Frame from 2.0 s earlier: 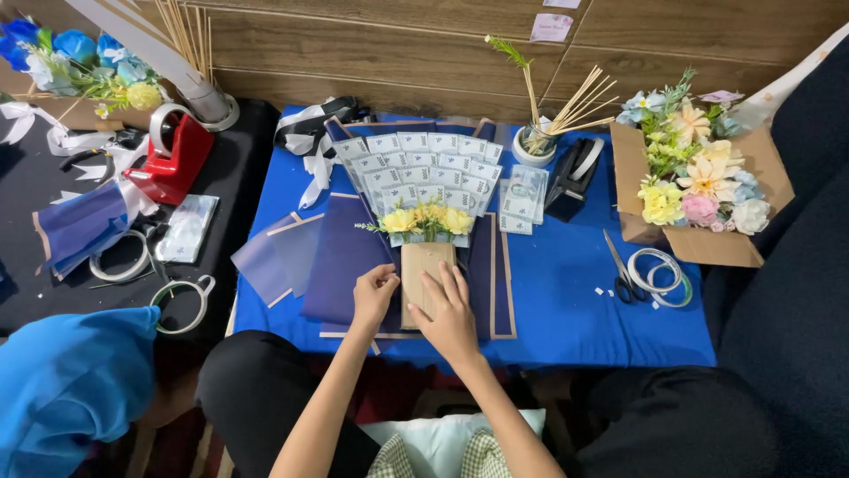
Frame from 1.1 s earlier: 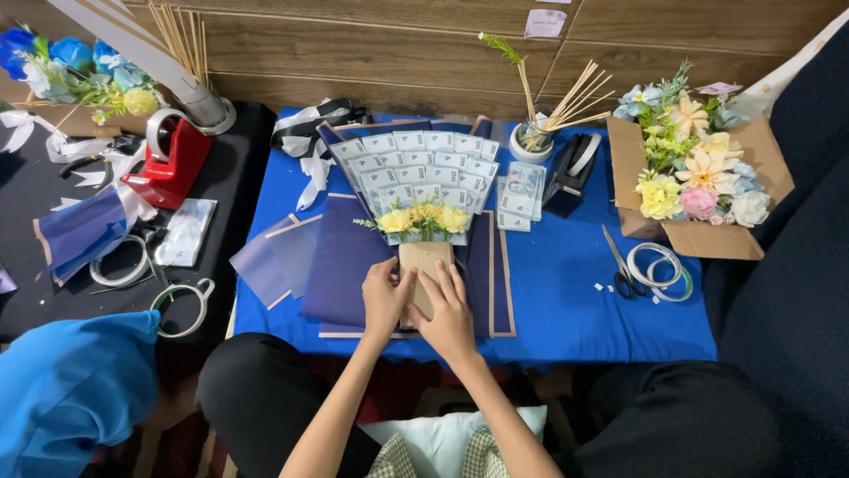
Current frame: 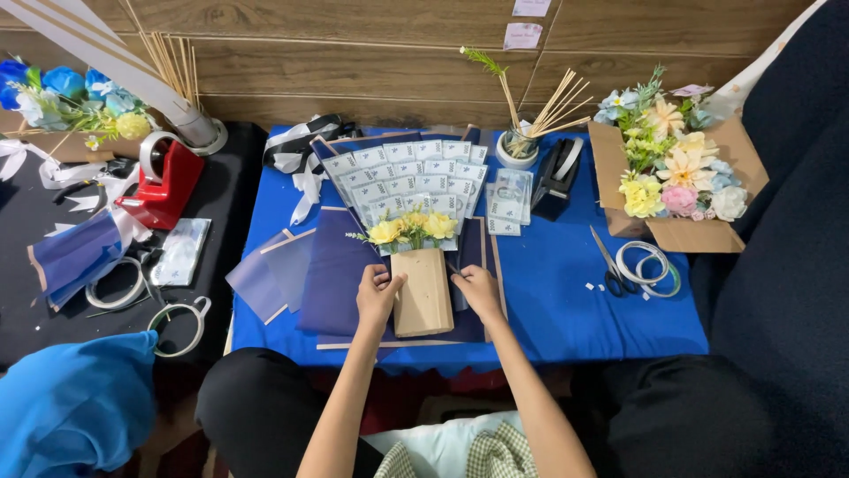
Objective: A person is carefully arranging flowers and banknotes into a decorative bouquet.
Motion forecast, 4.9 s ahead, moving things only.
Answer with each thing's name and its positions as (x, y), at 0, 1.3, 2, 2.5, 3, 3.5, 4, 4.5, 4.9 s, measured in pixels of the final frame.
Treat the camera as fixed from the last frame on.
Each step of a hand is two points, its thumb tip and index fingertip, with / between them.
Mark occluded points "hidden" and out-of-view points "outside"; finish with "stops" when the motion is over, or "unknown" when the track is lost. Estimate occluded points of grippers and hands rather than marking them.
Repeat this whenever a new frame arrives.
banknote bouquet with yellow flowers and navy wrap: (415, 220) (412, 221) (409, 221) (409, 224) (412, 232) (414, 238) (419, 238) stops
left hand: (403, 276)/(387, 270) (404, 275)/(383, 260) (403, 272)/(390, 260) (402, 278)/(387, 267) (403, 276)/(388, 271) (399, 276)/(386, 276) (395, 275)/(386, 272) (395, 298)/(385, 295) (394, 296)/(391, 289)
right hand: (452, 276)/(459, 273) (435, 288)/(450, 275) (434, 289)/(451, 276) (435, 293)/(453, 274) (401, 327)/(419, 290) (400, 332)/(420, 296) (404, 332)/(427, 298) stops

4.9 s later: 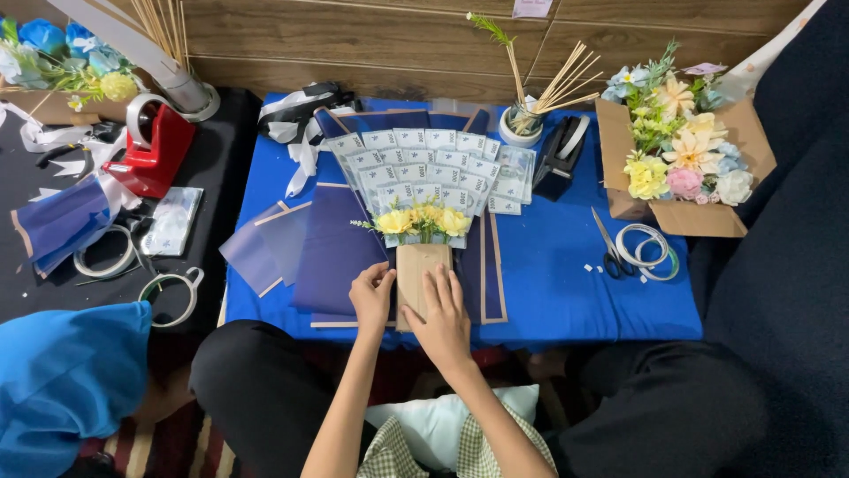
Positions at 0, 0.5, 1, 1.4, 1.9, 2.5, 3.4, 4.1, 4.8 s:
left hand: (391, 272)/(388, 265) (393, 266)/(394, 263) (408, 267)/(396, 260) (408, 266)/(396, 255) (433, 270)/(397, 257) (429, 267)/(397, 256) stops
right hand: (404, 306)/(424, 275) (402, 306)/(416, 277) (407, 308)/(413, 275) (416, 309)/(417, 278) (451, 293)/(438, 278) (478, 278)/(473, 256) (456, 265)/(458, 264) stops

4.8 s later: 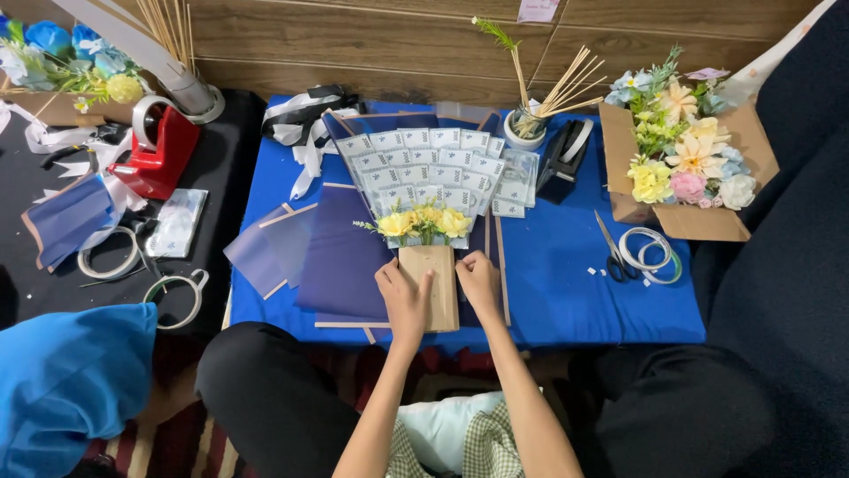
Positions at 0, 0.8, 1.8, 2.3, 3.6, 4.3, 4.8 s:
left hand: (431, 269)/(401, 262) (430, 271)/(398, 263) (434, 272)/(397, 255) (435, 272)/(398, 257) (430, 273)/(418, 248) (450, 275)/(413, 249) (449, 280)/(411, 248)
right hand: (461, 263)/(462, 265) (461, 261)/(464, 260) (444, 269)/(451, 257) (445, 270)/(453, 259) (447, 272)/(453, 254) (452, 272)/(459, 251) (467, 260)/(476, 235)

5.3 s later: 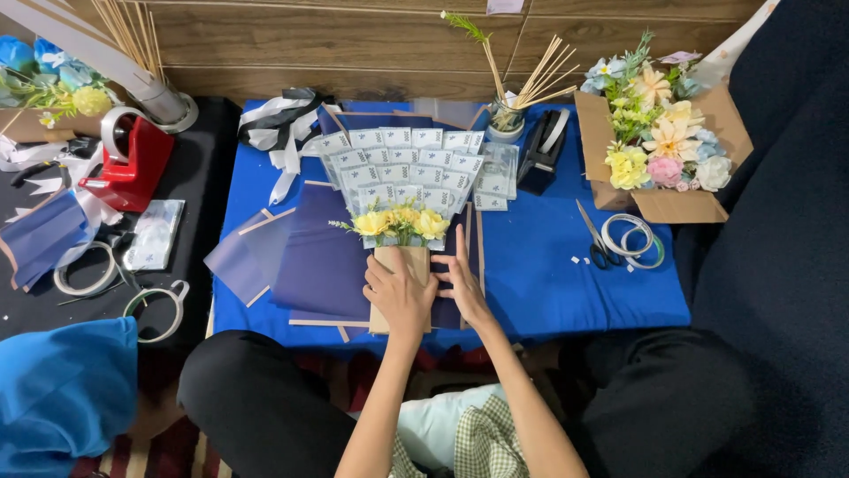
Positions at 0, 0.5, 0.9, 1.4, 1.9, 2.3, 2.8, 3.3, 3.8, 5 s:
banknote bouquet with yellow flowers and navy wrap: (401, 212) (400, 213) (398, 216) (391, 219) (384, 213) (383, 221) (383, 219) (382, 219) (383, 216) (368, 216)
left hand: (430, 277)/(392, 248) (430, 276)/(392, 250) (423, 279)/(389, 253) (397, 287)/(371, 259) (378, 287)/(356, 248) (380, 292)/(356, 245) (383, 295)/(356, 247) (384, 297)/(359, 252) (386, 293)/(360, 251) (381, 287)/(352, 260)
right hand: (450, 254)/(459, 226) (445, 259)/(454, 227) (444, 262)/(455, 231) (479, 247)/(470, 236) (492, 174)/(489, 170) (442, 136)/(447, 134) (435, 131)/(443, 132) (435, 119)/(441, 125) (433, 113)/(439, 114) (454, 260)/(445, 255)

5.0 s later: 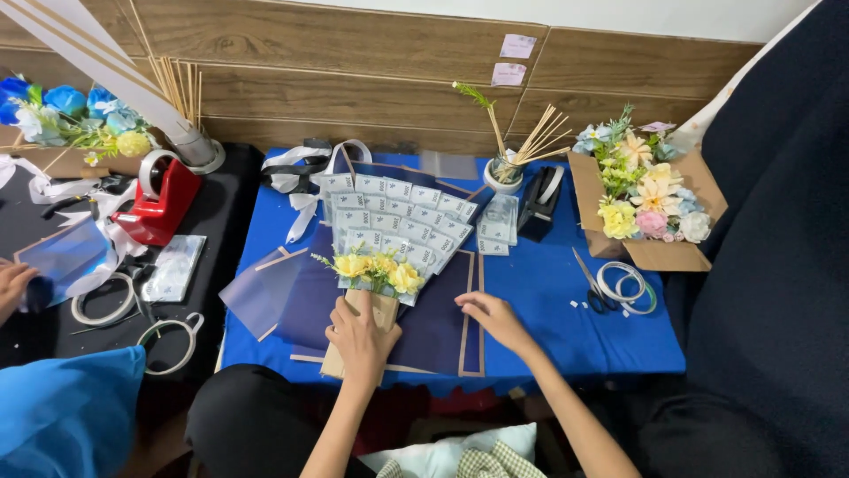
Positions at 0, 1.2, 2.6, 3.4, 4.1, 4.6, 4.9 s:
right hand: (463, 303)/(454, 297) (437, 304)/(434, 284) (429, 295)/(419, 280) (416, 319)/(413, 293) (421, 315)/(418, 292) (425, 319)/(421, 293) (466, 304)/(464, 279)

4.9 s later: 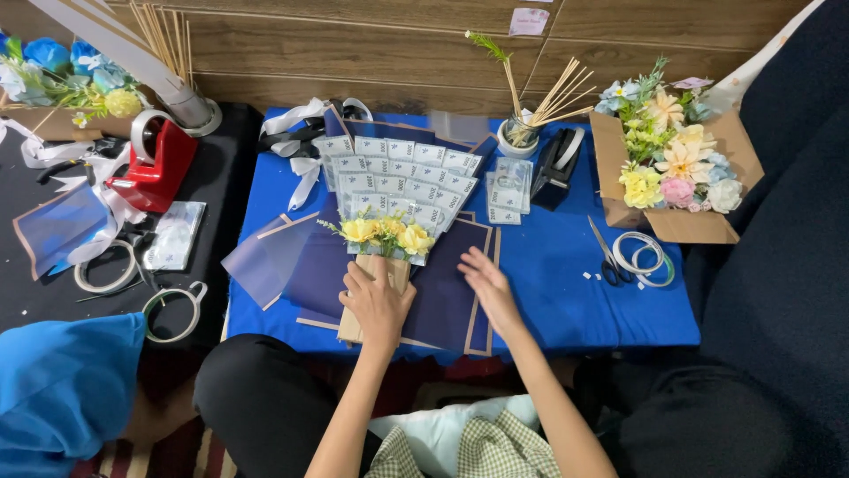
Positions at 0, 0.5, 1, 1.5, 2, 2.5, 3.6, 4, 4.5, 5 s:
right hand: (472, 274)/(471, 249) (566, 180)/(563, 176) (563, 167)/(566, 169) (553, 193)/(549, 198) (548, 200)/(543, 208) (554, 202)/(553, 211) (423, 281)/(424, 270) (420, 281)/(422, 275) stops

